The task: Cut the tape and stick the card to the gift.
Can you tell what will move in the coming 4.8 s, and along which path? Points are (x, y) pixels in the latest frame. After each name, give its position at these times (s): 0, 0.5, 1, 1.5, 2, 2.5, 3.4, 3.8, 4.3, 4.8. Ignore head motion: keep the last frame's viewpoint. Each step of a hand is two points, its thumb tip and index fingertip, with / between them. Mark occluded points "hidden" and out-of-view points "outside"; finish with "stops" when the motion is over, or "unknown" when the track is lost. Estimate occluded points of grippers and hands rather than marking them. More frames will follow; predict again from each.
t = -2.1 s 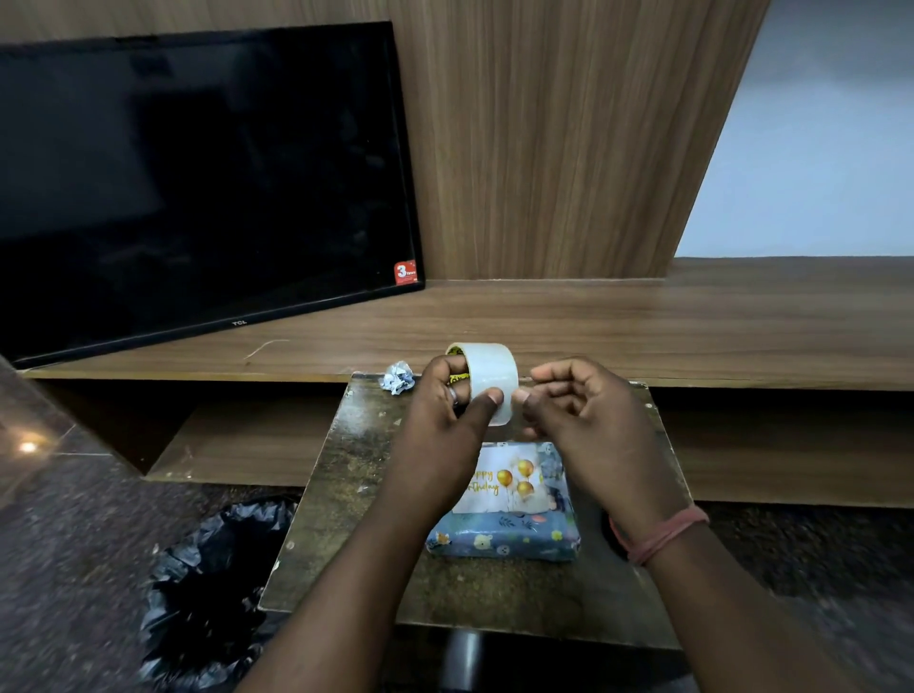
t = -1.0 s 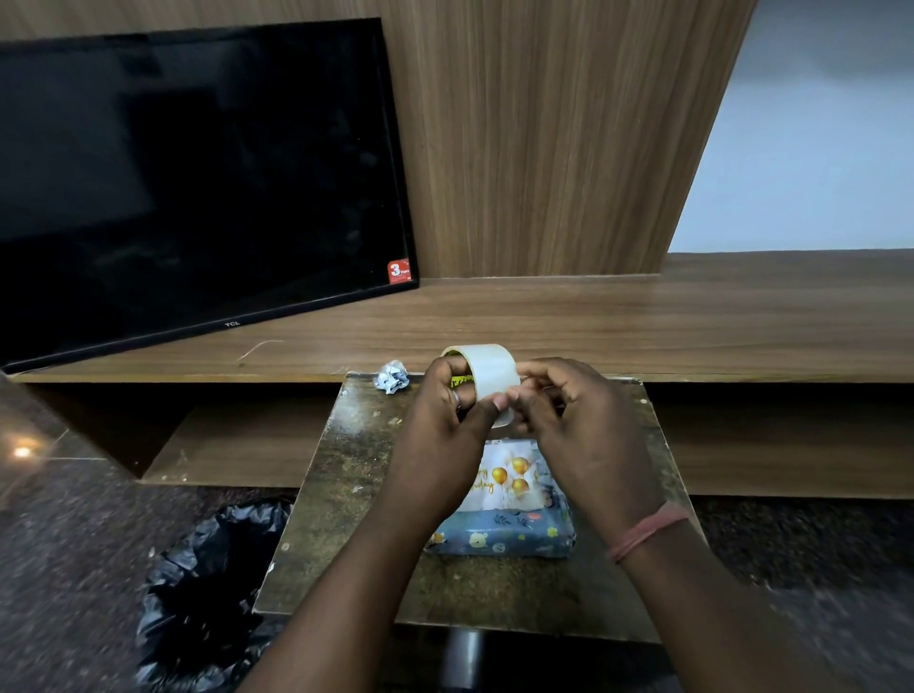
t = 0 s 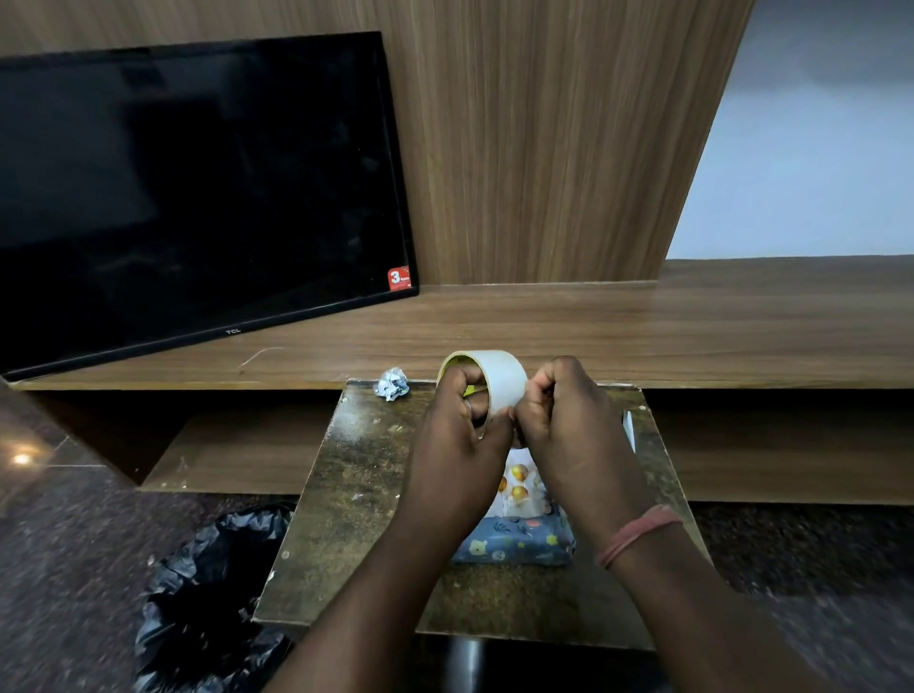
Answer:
left hand: (508, 409)/(502, 378) (509, 407)/(499, 382) (523, 409)/(512, 387) (507, 410)/(508, 371) (521, 417)/(535, 380) (501, 383)/(522, 386) (511, 399)/(517, 383) (505, 397)/(510, 401) (507, 391)/(509, 387) (474, 392)/(485, 388)
right hand: (524, 399)/(535, 399) (521, 383)/(519, 366) (541, 387)/(540, 384) (507, 385)/(510, 358) (532, 376)/(537, 383) (528, 390)/(533, 394) (534, 378)/(531, 380) (531, 392)/(536, 393) (532, 383)/(532, 385) (547, 357)/(537, 358)

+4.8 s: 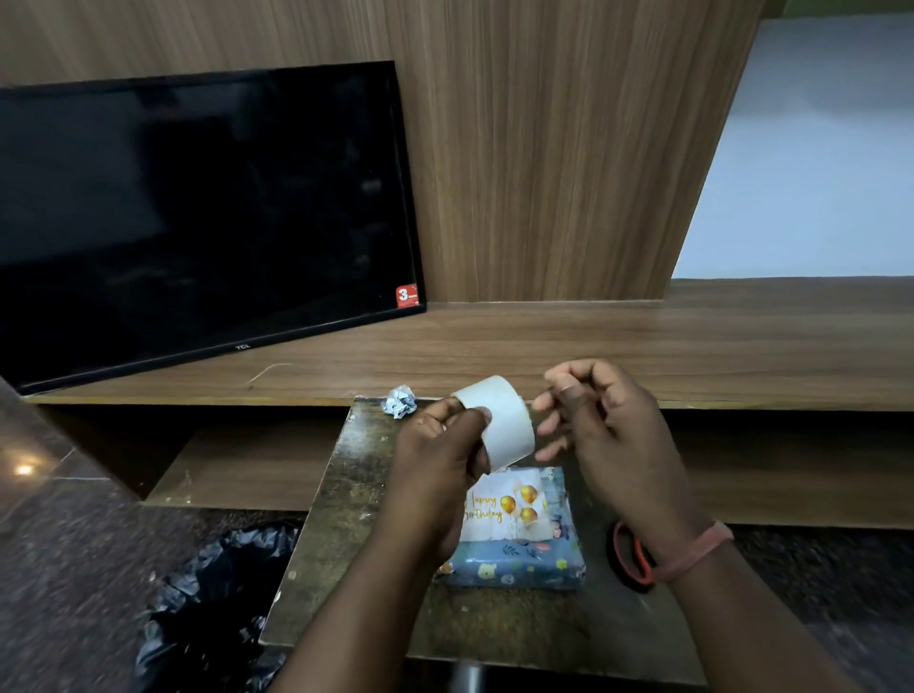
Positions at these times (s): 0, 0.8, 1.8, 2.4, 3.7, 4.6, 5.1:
roll of clear tape with yellow core: (494, 420) (495, 425) (504, 429) (501, 443) (504, 436) (498, 399) (496, 455)
left hand: (484, 414)/(495, 410) (496, 416)/(521, 406) (510, 421)/(517, 406) (499, 443)/(515, 430) (492, 449)/(513, 439) (499, 430)/(522, 455) (509, 471)/(496, 446)
right hand: (557, 380)/(548, 382) (517, 414)/(515, 398) (555, 405)/(549, 410) (573, 412)/(572, 413) (553, 411)/(568, 388) (505, 410)/(506, 395) (538, 415)/(542, 400)

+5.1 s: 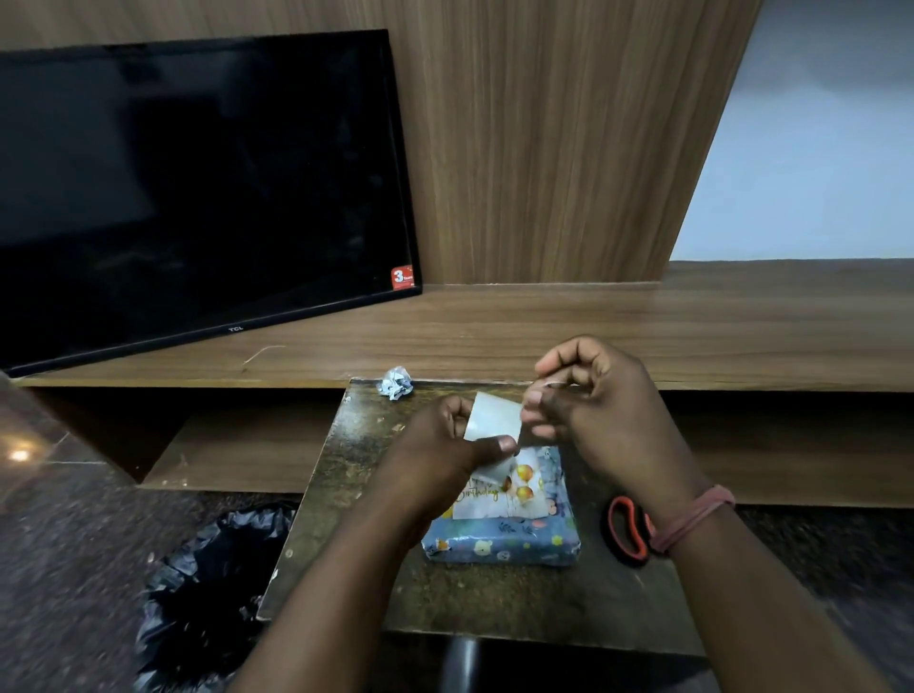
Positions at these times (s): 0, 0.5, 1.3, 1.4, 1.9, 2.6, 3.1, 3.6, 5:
roll of clear tape with yellow core: (493, 433) (508, 415) (490, 411) (474, 405) (498, 419) (517, 427) (509, 420) (514, 434) (510, 415)
scissors with red and black handles: (627, 519) (627, 519) (627, 519) (627, 519) (627, 519) (636, 453) (580, 405) (588, 428) (572, 436)
left hand: (506, 449)/(493, 425) (496, 415)/(463, 401) (487, 419)/(483, 415) (486, 424)/(477, 410) (509, 450)/(493, 390) (521, 481)/(512, 393) (494, 463)/(495, 384) (487, 475)/(517, 384) (491, 486)/(515, 441)
right hand: (535, 393)/(539, 377) (528, 381)/(540, 367) (497, 438)/(481, 439) (488, 442)/(471, 443) (600, 443)/(608, 444) (637, 482)/(636, 473) (574, 405)/(562, 403) (594, 395)/(569, 406) (533, 408)/(539, 409)

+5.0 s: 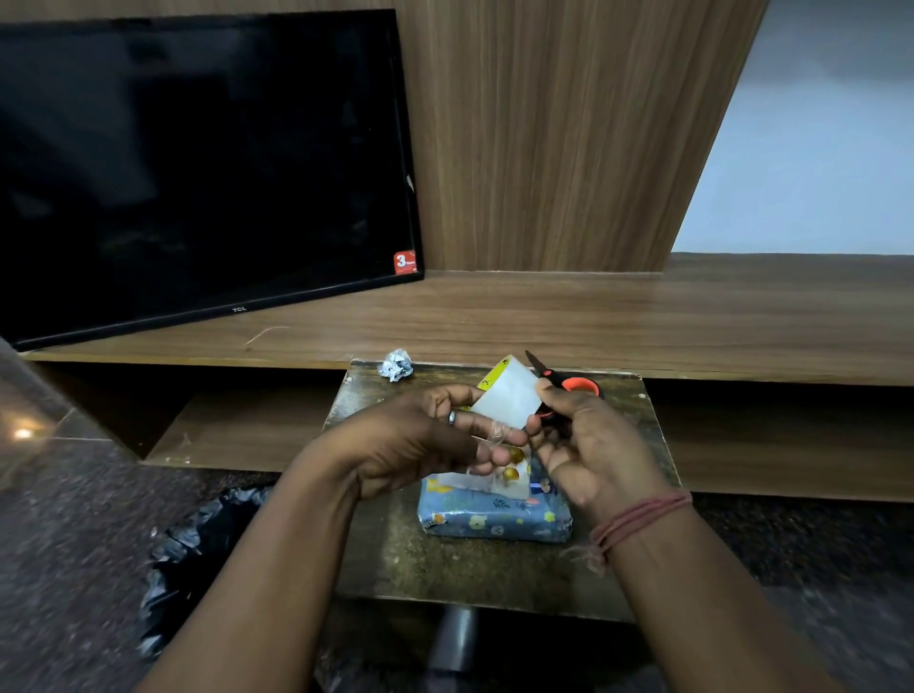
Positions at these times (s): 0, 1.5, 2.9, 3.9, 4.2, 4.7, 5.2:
roll of clear tape with yellow core: (507, 394) (442, 389) (460, 390) (469, 385) (470, 381) (475, 380) (490, 380)
scissors with red and black handles: (560, 387) (525, 457) (509, 479) (507, 462) (506, 459) (510, 451) (518, 451)
left hand: (487, 461)/(512, 420) (430, 430)/(449, 396) (439, 444)/(457, 429) (441, 429)/(446, 421) (443, 428)/(449, 414) (449, 428)/(456, 424) (462, 427)/(471, 426)
right hand: (530, 389)/(536, 390) (560, 502)/(529, 486) (549, 491)/(523, 513) (549, 469)/(524, 499) (545, 470)/(509, 487) (550, 456)/(519, 485) (559, 481)/(502, 481)

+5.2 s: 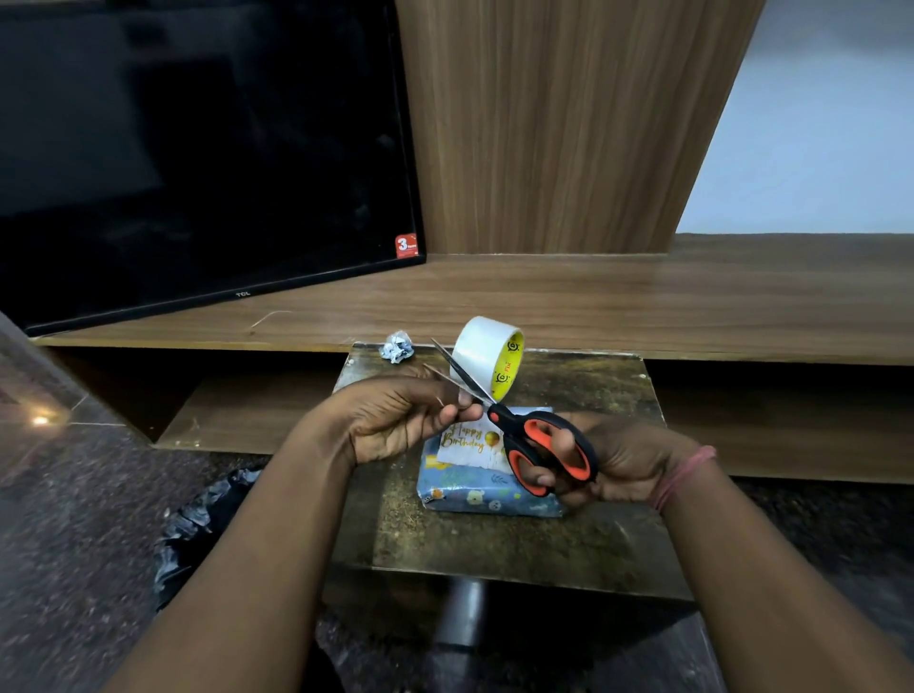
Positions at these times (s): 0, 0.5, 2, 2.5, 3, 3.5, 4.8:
roll of clear tape with yellow core: (487, 357) (543, 351) (543, 351) (543, 351) (543, 351) (543, 351) (488, 356)
scissors with red and black handles: (513, 424) (519, 417) (588, 468) stops
small piece of clear tape: hidden (453, 405) (485, 387) (457, 404) (408, 386) (416, 379) (416, 379)
left hand: (459, 404)/(468, 402) (470, 408)/(481, 402) (484, 407)/(494, 354) (455, 416)/(469, 350) (338, 374)/(351, 360) (382, 362)/(392, 357) (488, 360)/(479, 343)
right hand: (551, 452)/(498, 456) (559, 452)/(507, 450) (489, 367)/(491, 374) (458, 401)/(458, 398) (418, 376)/(409, 380) (418, 360)/(449, 355) (489, 373)/(504, 341)

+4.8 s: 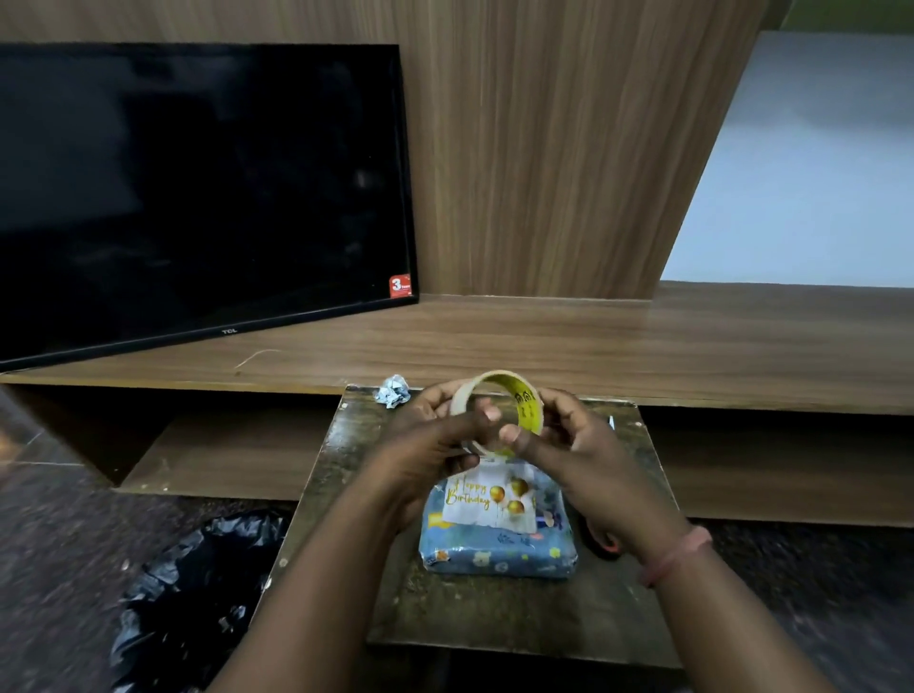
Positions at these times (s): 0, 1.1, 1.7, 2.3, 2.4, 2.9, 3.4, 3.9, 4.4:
roll of clear tape with yellow core: (497, 412) (509, 422) (514, 424) (505, 431) (485, 433) (497, 432) (494, 431) (487, 431) (496, 454)
left hand: (498, 417)/(487, 396) (536, 470)/(523, 381) (532, 460)/(524, 390) (518, 447)/(518, 444) (505, 428)/(504, 429) (516, 462)/(520, 408) (515, 451)/(507, 402) (511, 433)/(503, 388) (536, 472)/(516, 411)
right hand: (501, 432)/(512, 396) (541, 415)/(525, 391) (547, 401)/(544, 411) (543, 404)/(537, 419) (551, 383)/(542, 401) (503, 432)/(518, 416) (525, 412)/(523, 424) (528, 397)/(528, 407) (548, 394)/(548, 395)

